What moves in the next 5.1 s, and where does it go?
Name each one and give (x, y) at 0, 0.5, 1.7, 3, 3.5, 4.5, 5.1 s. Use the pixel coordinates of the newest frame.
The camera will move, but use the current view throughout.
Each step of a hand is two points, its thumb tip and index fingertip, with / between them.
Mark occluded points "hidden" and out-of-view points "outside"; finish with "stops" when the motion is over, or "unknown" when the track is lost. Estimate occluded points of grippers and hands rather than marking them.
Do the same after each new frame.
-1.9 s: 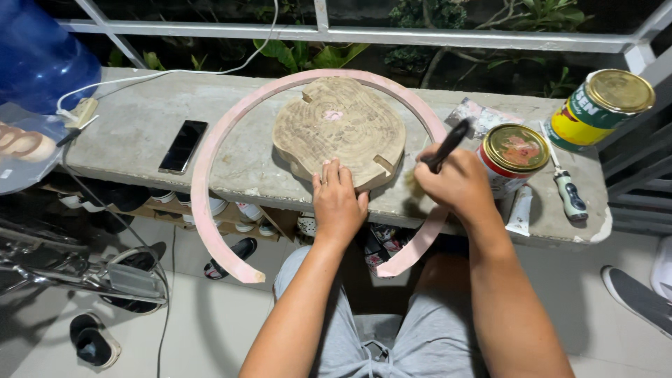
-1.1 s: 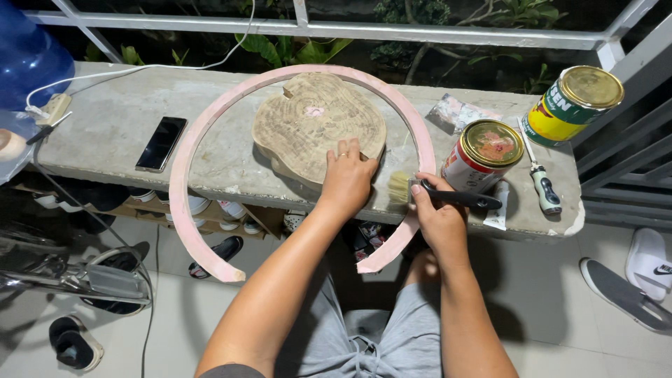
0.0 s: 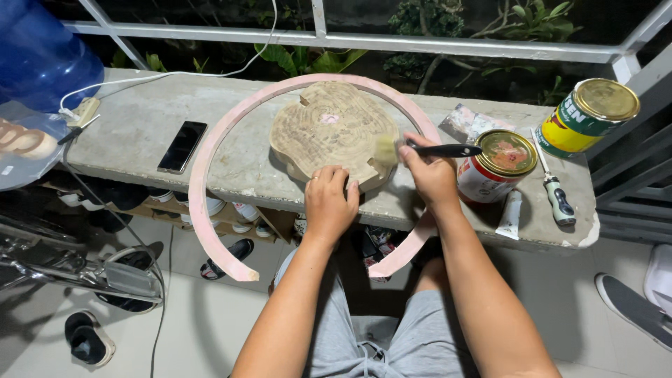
black-handled paintbrush: (425, 150) (409, 153) (406, 168) (411, 170) (407, 158) (349, 165) (334, 133)
left hand: (356, 186)/(348, 175) (356, 184)/(347, 174) (357, 185)/(349, 175) (354, 221)/(349, 192) (335, 230)/(341, 228) (321, 232)/(321, 217) (312, 210)/(311, 198)
right hand: (400, 149)/(403, 133) (385, 160)/(385, 144) (385, 159)/(388, 143) (398, 181)/(397, 172) (392, 158)/(389, 142) (329, 178)/(322, 167) (302, 146)/(302, 136)

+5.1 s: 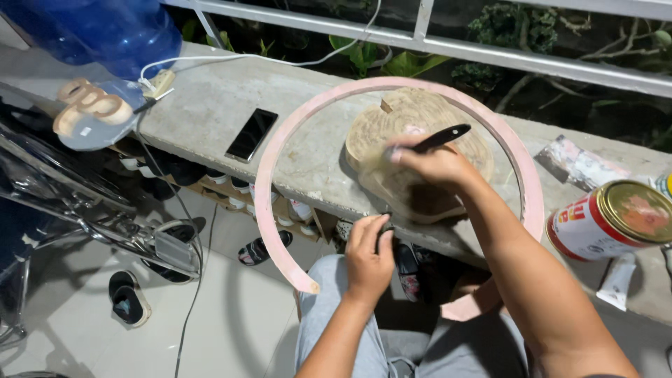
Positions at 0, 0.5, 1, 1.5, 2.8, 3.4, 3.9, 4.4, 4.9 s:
black-handled paintbrush: (417, 147) (456, 88) (442, 84) (469, 163) (445, 80) (464, 72) (560, 208) (481, 221) (489, 224)
left hand: (387, 230)/(388, 217) (420, 222)/(415, 194) (420, 221)/(414, 195) (421, 220)/(411, 202) (418, 200)/(422, 193) (417, 199)/(419, 194) (420, 197)/(420, 197) (423, 245)/(423, 246) (380, 204)/(379, 199)
right hand: (381, 156)/(380, 144) (436, 89)/(436, 81) (422, 91)/(427, 85) (429, 176)/(427, 165) (430, 86)/(423, 86) (455, 79)/(452, 73) (526, 203)/(530, 178) (485, 245)/(471, 204) (495, 174)/(506, 158)

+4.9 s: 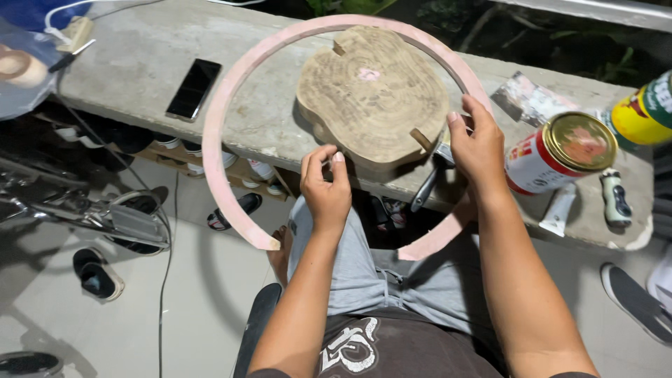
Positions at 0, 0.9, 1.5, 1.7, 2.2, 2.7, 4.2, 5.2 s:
round wooden slab: (372, 98) (362, 81) (310, 79) (285, 82) (327, 111) (331, 121) (333, 107) (342, 70)
black-handled paintbrush: (435, 168) (435, 168) (435, 168) (435, 168) (435, 168) (435, 168) (435, 168) (430, 146)
left hand: (336, 154)/(334, 149) (344, 138)/(307, 136) (340, 196)/(295, 114) (322, 180)/(257, 122) (315, 203)/(284, 148) (295, 183)/(264, 144) (294, 160)/(314, 133) (304, 131)/(288, 83)
right hand: (453, 114)/(464, 96) (435, 62)/(438, 52) (314, 144)/(358, 70) (298, 179)/(323, 104) (367, 102)/(367, 61) (403, 122)/(393, 104) (405, 91)/(408, 87) (417, 152)/(409, 141)

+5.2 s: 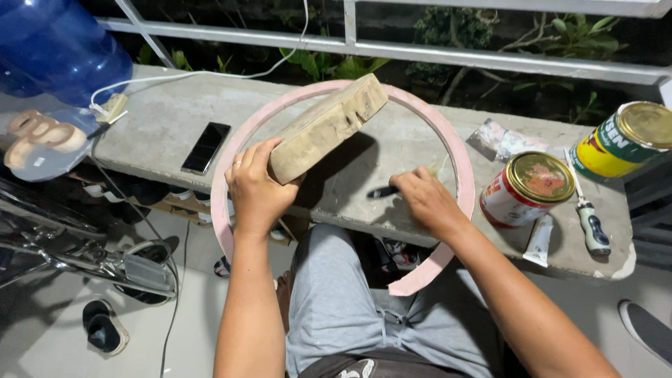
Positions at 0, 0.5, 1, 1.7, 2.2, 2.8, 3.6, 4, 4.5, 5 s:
round wooden slab: (326, 128) (316, 126) (314, 132) (318, 124) (316, 127) (311, 132) stops
black-handled paintbrush: (401, 186) (450, 127) (454, 132) (407, 132) (407, 128) (411, 123) (410, 116) (388, 135) (414, 134) (396, 149)
left hand: (296, 178)/(280, 140) (269, 180)/(270, 130) (291, 175)/(308, 135) (304, 162)/(316, 121) (303, 169)/(318, 129) (304, 174)/(321, 134) (307, 176)/(324, 138) (306, 177)/(323, 140) stops
right hand: (400, 193)/(392, 184) (397, 127)/(418, 124) (368, 131)/(372, 113) (368, 143)/(365, 132) (370, 151)/(371, 145) (360, 136)/(358, 127) (361, 131)/(360, 123) (358, 158)/(364, 161) (370, 149)/(361, 126) (378, 170)/(371, 157)

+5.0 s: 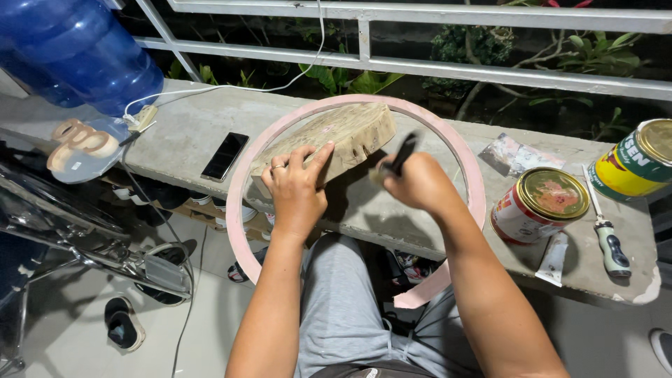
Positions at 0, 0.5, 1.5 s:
right hand: (387, 182)/(380, 169) (381, 165)/(371, 153) (396, 178)/(392, 165)

